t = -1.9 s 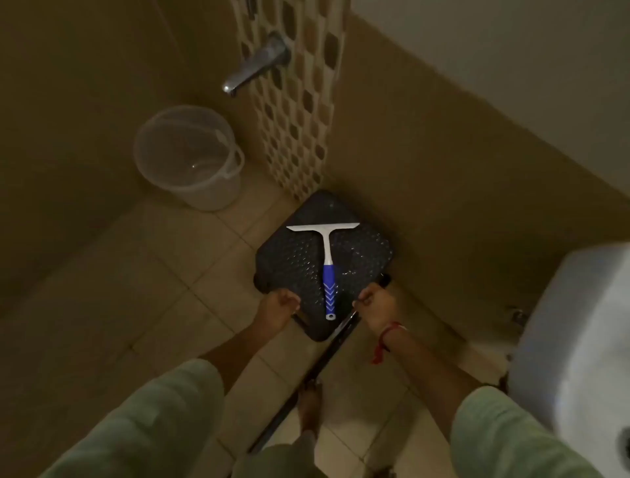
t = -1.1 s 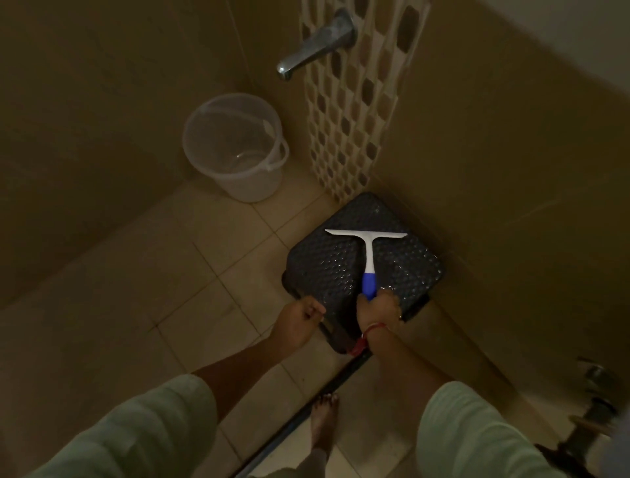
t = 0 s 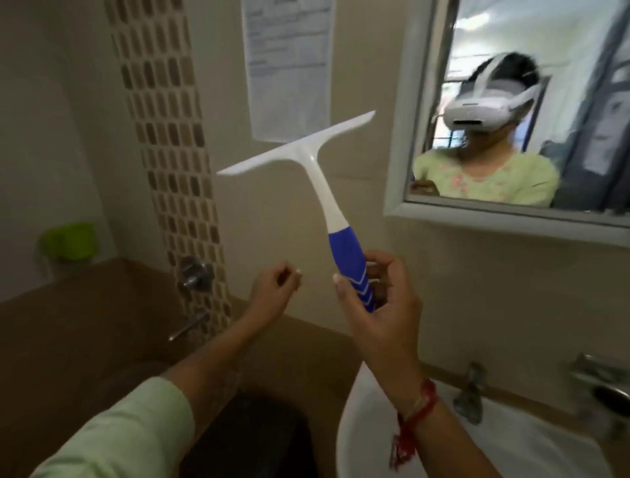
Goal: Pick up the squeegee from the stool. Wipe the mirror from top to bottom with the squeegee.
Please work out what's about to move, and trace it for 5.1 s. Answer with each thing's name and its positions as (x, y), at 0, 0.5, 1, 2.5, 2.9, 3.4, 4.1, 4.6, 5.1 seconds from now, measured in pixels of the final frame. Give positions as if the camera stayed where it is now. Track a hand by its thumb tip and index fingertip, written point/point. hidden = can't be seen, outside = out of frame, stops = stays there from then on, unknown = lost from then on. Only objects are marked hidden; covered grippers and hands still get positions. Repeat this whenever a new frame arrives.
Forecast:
white squeegee with blue handle: (332, 212) (616, 146) outside outside outside outside outside outside outside
left hand: (297, 274)/(299, 284) (407, 226)/(414, 232) (366, 221)/(367, 217) outside outside outside outside outside (409, 1)/outside
right hand: (335, 276)/(358, 257) (623, 233)/outside outside outside outside outside outside (509, 2)/outside (491, 49)/outside

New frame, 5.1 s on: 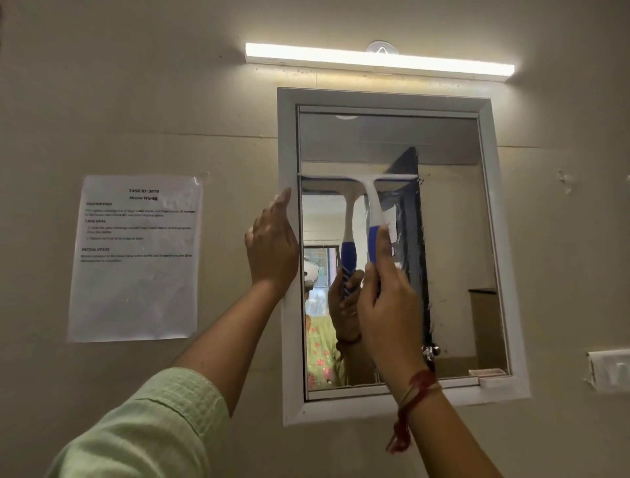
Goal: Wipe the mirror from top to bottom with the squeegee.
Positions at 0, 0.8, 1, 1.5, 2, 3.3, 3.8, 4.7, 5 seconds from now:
white squeegee with blue handle: (376, 216) (379, 244) (378, 259) (380, 288) (383, 316) (387, 350) (387, 387) (392, 418) (394, 409)
right hand: (364, 265)/(387, 224) (366, 296)/(387, 254) (366, 316)/(386, 273) (367, 352)/(388, 305) (367, 383)/(387, 336) (375, 419)/(394, 373) (374, 464)/(388, 411) outside/(386, 445) outside/(399, 438)

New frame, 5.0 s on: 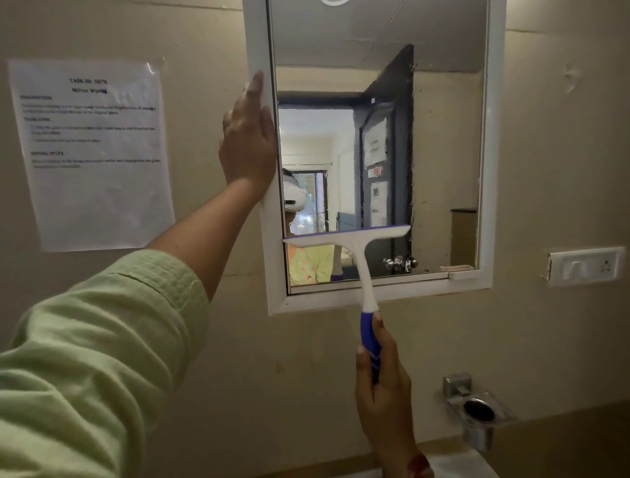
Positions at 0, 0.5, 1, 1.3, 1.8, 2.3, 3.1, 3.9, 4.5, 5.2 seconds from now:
white squeegee with blue handle: (368, 295) (369, 306) (367, 313) (368, 329) (368, 349) (410, 189) (430, 11) (425, 51) (427, 126) (427, 123)
right hand: (354, 350)/(371, 316) (358, 368)/(378, 330) (353, 374)/(369, 336) (356, 386)/(373, 349) (350, 408)/(362, 369) (400, 247)/(417, 210) (424, 59)/(444, 23) (420, 99)/(432, 69) (416, 175)/(432, 142) (415, 171)/(432, 140)

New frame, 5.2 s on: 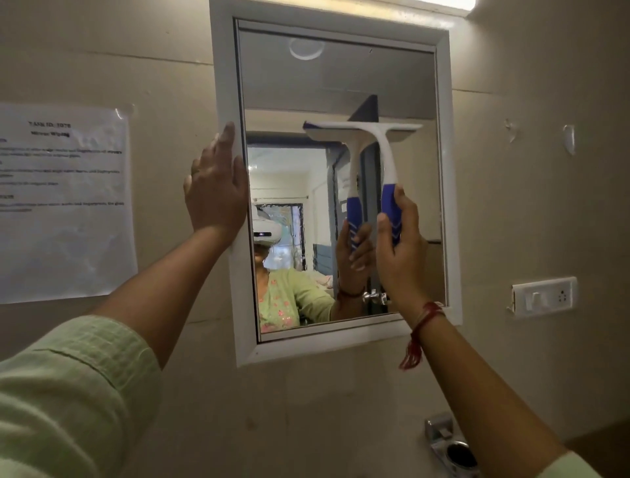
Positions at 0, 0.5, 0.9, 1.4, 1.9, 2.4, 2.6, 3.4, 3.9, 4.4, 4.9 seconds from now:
white squeegee with blue handle: (389, 172) (391, 201) (389, 206) (383, 222) (380, 238) (379, 273) (380, 290) (385, 317) (389, 335) (394, 351) (394, 364)
right hand: (381, 215)/(395, 187) (384, 243)/(396, 213) (381, 248)/(393, 218) (376, 268)/(388, 238) (372, 286)/(386, 253) (370, 322)/(384, 289) (370, 341)/(383, 309) (374, 370)/(388, 336) (379, 386)/(389, 359) (383, 407)/(392, 373) (385, 420)/(396, 387)

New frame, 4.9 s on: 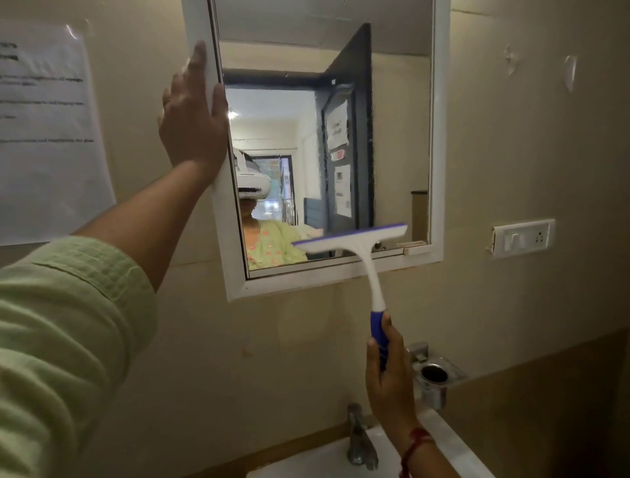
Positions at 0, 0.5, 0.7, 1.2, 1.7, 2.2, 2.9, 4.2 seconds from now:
white squeegee with blue handle: (376, 295) (379, 306) (381, 286) (382, 295) (389, 141) (399, 3) (406, 22) (404, 104)
right hand: (367, 342)/(377, 314) (369, 357)/(379, 328) (372, 336)/(381, 306) (375, 348)/(386, 317) (381, 202)/(394, 166) (398, 53)/(410, 22) (401, 71)/(410, 44) (396, 153)/(409, 123)

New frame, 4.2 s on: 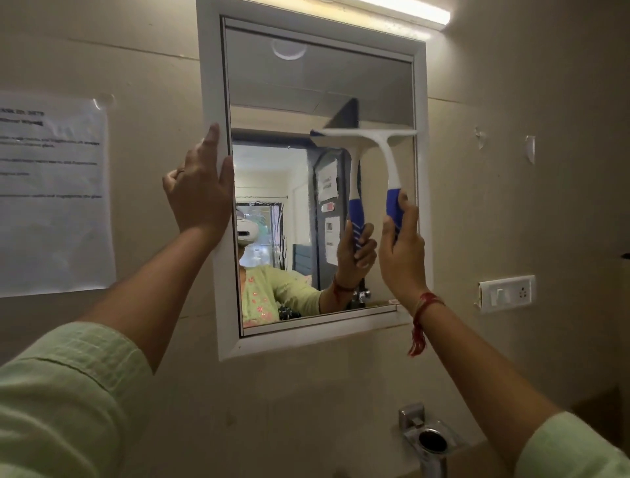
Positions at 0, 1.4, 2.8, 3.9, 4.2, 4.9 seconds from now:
white squeegee with blue handle: (393, 176) (389, 230) (395, 258) (395, 292) (399, 303) (404, 324)
right hand: (387, 217)/(398, 193) (380, 271)/(392, 246) (386, 303)/(402, 275) (386, 341)/(401, 309) (390, 352)/(403, 324) (396, 373)/(403, 349)

